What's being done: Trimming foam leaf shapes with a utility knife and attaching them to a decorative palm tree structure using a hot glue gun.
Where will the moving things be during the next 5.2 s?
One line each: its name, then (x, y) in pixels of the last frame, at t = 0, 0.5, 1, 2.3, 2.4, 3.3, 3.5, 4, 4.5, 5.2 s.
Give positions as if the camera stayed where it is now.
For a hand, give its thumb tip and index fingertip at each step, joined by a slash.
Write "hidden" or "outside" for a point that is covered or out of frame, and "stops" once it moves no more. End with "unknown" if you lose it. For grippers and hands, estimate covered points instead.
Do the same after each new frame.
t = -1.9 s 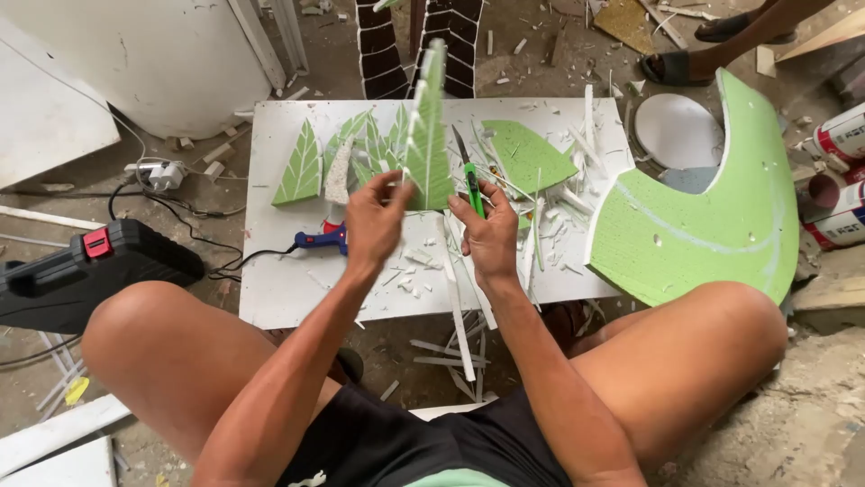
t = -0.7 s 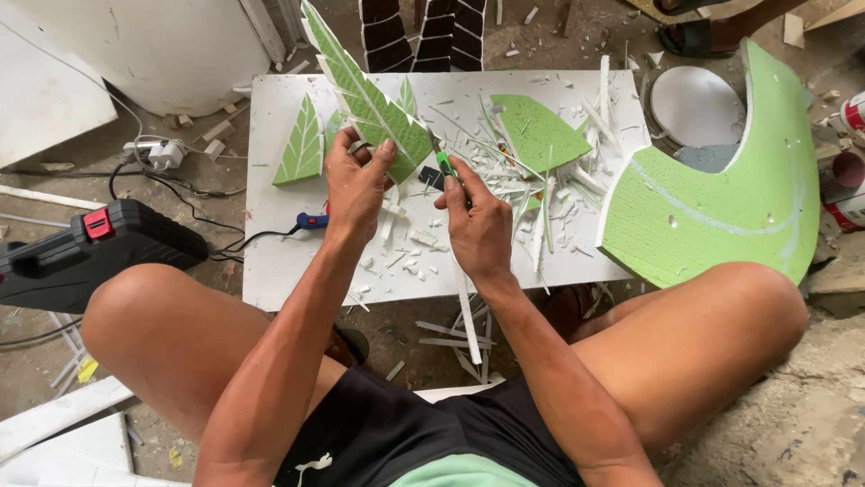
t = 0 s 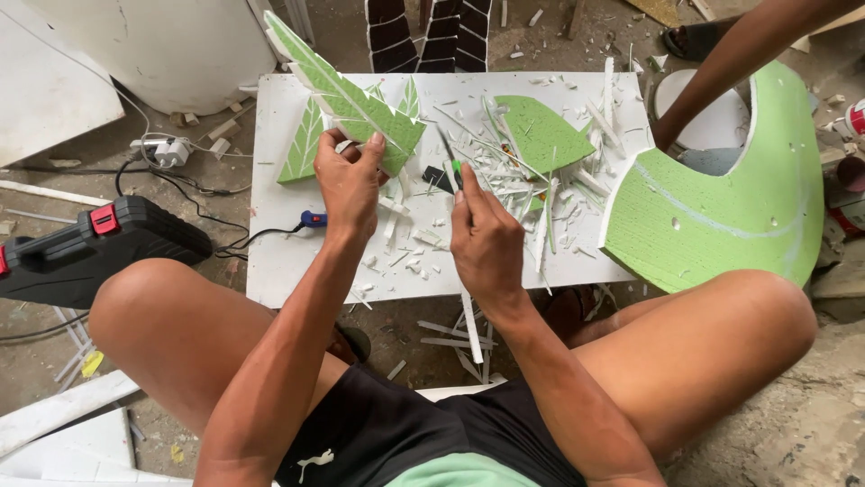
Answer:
long green foam leaf with white veins: (354, 106) (373, 109) (364, 113) (394, 121) (388, 120) (374, 113) (368, 110) (353, 114) (378, 117) (371, 115)
green-handled utility knife: (457, 169) (444, 163) (437, 176) (483, 146) (500, 145) (431, 171) (429, 181) (438, 194) (432, 159) (435, 187)
left hand: (376, 136)/(357, 132) (397, 141)/(375, 134) (386, 141)/(364, 136) (415, 156)/(395, 146) (406, 155)/(388, 146) (389, 145)/(373, 138) (386, 145)/(367, 137) (376, 138)/(354, 136) (399, 150)/(378, 144) (392, 147)/(370, 143)
right hand: (466, 195)/(463, 164) (449, 191)/(442, 156) (447, 208)/(438, 172) (462, 164)/(476, 163) (478, 159)/(482, 157) (436, 189)/(433, 165) (434, 201)/(432, 178) (448, 214)/(442, 193) (441, 188)/(433, 152) (440, 227)/(433, 185)

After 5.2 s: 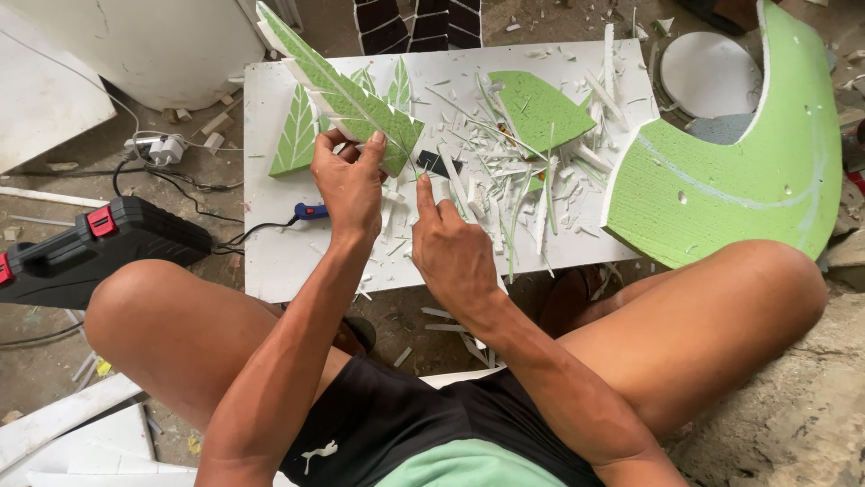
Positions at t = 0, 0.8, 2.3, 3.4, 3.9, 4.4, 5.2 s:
long green foam leaf with white veins: (351, 103) (385, 112) (370, 104) (367, 107) (400, 138) (393, 134) (387, 129)
green-handled utility knife: (420, 174) (461, 122) (432, 137) (457, 147) (465, 139) (429, 145) (416, 177)
left hand: (375, 135)/(353, 132) (389, 147)/(382, 134) (385, 136)/(374, 134) (380, 137)/(367, 134) (383, 126)/(380, 113) (389, 126)/(379, 112) (373, 125)/(362, 116)
right hand: (428, 216)/(418, 173) (461, 139)/(464, 132) (441, 169)/(438, 137) (463, 183)/(468, 145) (454, 156)/(470, 129) (437, 165)/(433, 135) (424, 194)/(416, 166)

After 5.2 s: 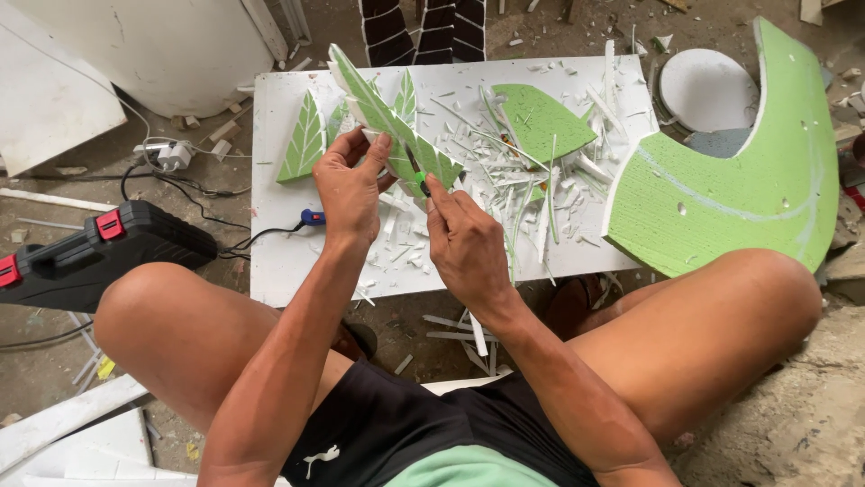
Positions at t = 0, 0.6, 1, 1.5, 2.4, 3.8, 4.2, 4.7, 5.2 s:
long green foam leaf with white veins: (397, 138) (398, 136) (400, 135) (412, 148) (412, 141) (422, 157) (451, 189) (432, 177) (436, 189)
green-handled utility knife: (424, 184) (423, 158) (417, 172) (447, 152) (451, 154) (492, 144) (481, 132) (522, 135) (499, 144)
left hand: (384, 133)/(373, 125) (399, 140)/(385, 135) (393, 138)/(380, 134) (406, 149)/(391, 133) (411, 149)/(395, 137) (404, 150)/(390, 138) (444, 180)/(433, 161) (419, 160)/(414, 137) (435, 175)/(435, 152)
right hand: (432, 201)/(425, 173) (431, 188)/(423, 148) (427, 213)/(418, 169) (452, 178)/(451, 146) (461, 190)/(459, 151) (498, 171)/(504, 133) (453, 151)/(490, 112) (514, 145)/(513, 146) (475, 159)/(489, 155)

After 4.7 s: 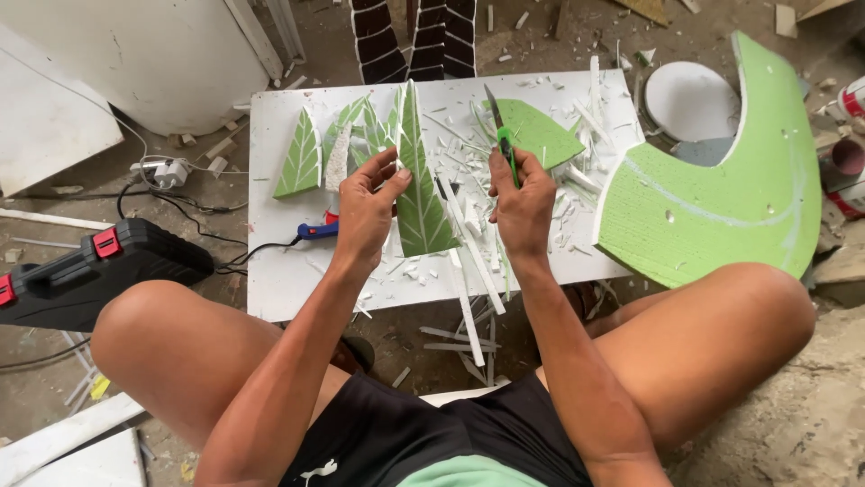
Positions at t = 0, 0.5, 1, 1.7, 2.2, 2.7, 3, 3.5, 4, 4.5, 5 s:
long green foam leaf with white veins: (419, 187) (423, 198) (404, 209) (406, 212) (406, 212) (401, 200) (405, 202) (406, 198) (404, 197) (389, 200) (409, 174)
green-handled utility knife: (504, 143) (482, 153) (459, 155) (438, 148) (435, 148) (425, 169) (431, 165) (429, 162) (422, 180) (473, 150) (443, 153)
left hand: (405, 171)/(400, 149) (422, 185)/(421, 162) (409, 166)/(408, 158) (409, 165)/(404, 154) (409, 165)/(408, 155) (399, 157)/(392, 147) (407, 159)/(396, 150) (405, 155)/(395, 146) (407, 153)/(400, 143) (392, 153)/(385, 142) (414, 164)/(401, 148)
right hand: (496, 153)/(496, 155) (459, 168)/(473, 164) (465, 173)/(467, 154) (441, 178)/(441, 139) (436, 179)/(436, 142) (432, 195)/(428, 162) (437, 189)/(435, 160) (438, 188)/(435, 161) (431, 203)/(428, 177) (480, 169)/(478, 145) (450, 175)/(446, 146)

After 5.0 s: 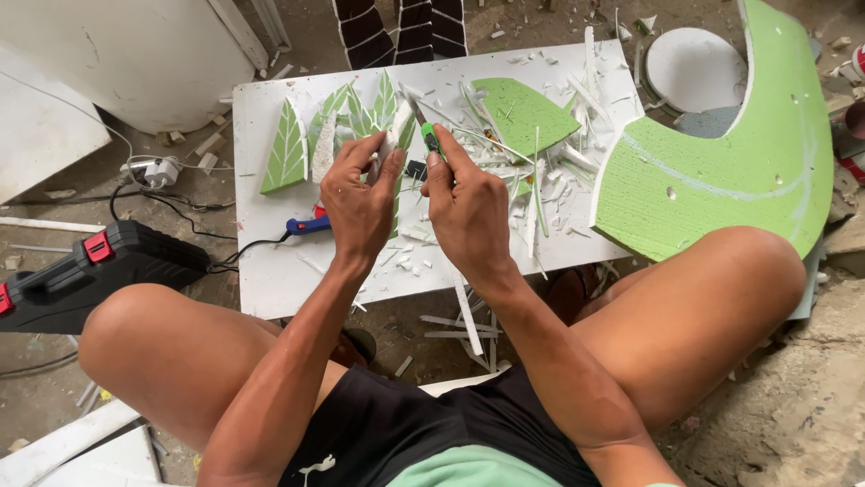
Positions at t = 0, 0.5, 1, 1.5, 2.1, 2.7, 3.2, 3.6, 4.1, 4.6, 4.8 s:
long green foam leaf with white veins: (396, 160) (390, 148) (389, 145) (387, 141) (376, 193) (374, 217) (373, 224) stops
green-handled utility knife: (428, 135) (420, 142) (412, 149) (416, 149) (453, 128) (429, 145) (438, 153) (450, 158) (496, 115) (511, 106) (491, 115)
left hand: (401, 149)/(386, 132) (398, 145)/(388, 127) (392, 143)/(385, 127) (393, 141)/(380, 126) (373, 151)/(373, 132) (407, 174)/(384, 164) (408, 181)/(390, 168) (411, 184)/(395, 170) (406, 185)/(398, 166) (398, 177)/(396, 160) (390, 176)/(390, 156)
right hand: (436, 158)/(431, 128) (429, 166)/(424, 137) (423, 175)/(418, 145) (429, 173)/(422, 148) (468, 147)/(459, 122) (472, 140)/(442, 137) (495, 148)/(458, 143) (500, 150)/(465, 147) (481, 138)/(489, 109) (512, 121)/(512, 109) (494, 131)/(490, 121)

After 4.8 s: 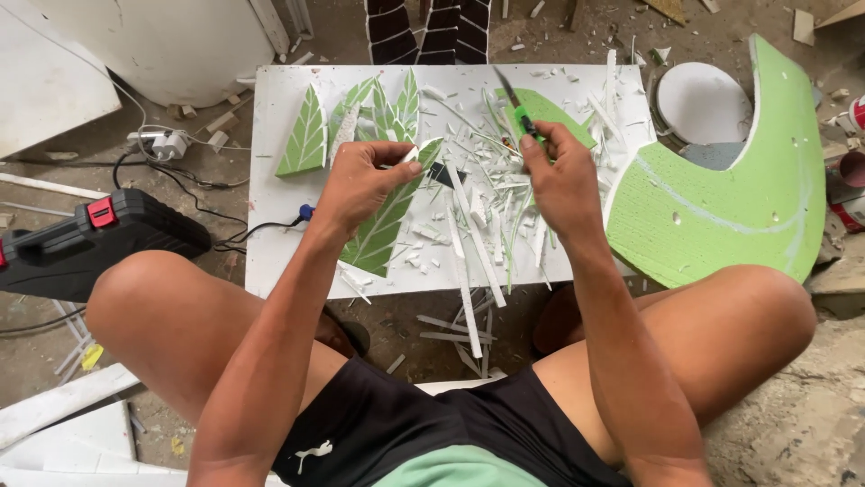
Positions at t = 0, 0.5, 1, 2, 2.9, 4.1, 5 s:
long green foam leaf with white veins: (388, 212) (395, 143) (394, 184) (378, 221) (377, 215) (413, 199) (407, 155)
green-handled utility knife: (523, 120) (448, 141) (472, 167) (461, 183) (471, 186) (495, 145) (461, 158)
left hand: (415, 168)/(415, 148) (402, 152)/(394, 131) (397, 148)/(390, 126) (406, 194)/(400, 171) (403, 192)/(397, 165) (431, 199)/(430, 163) (416, 152)/(420, 137)
right hand: (524, 136)/(520, 126) (463, 154)/(451, 139) (440, 172)/(452, 194) (472, 195)/(467, 183) (483, 197)/(484, 190) (483, 156)/(488, 163) (474, 169)/(464, 154)

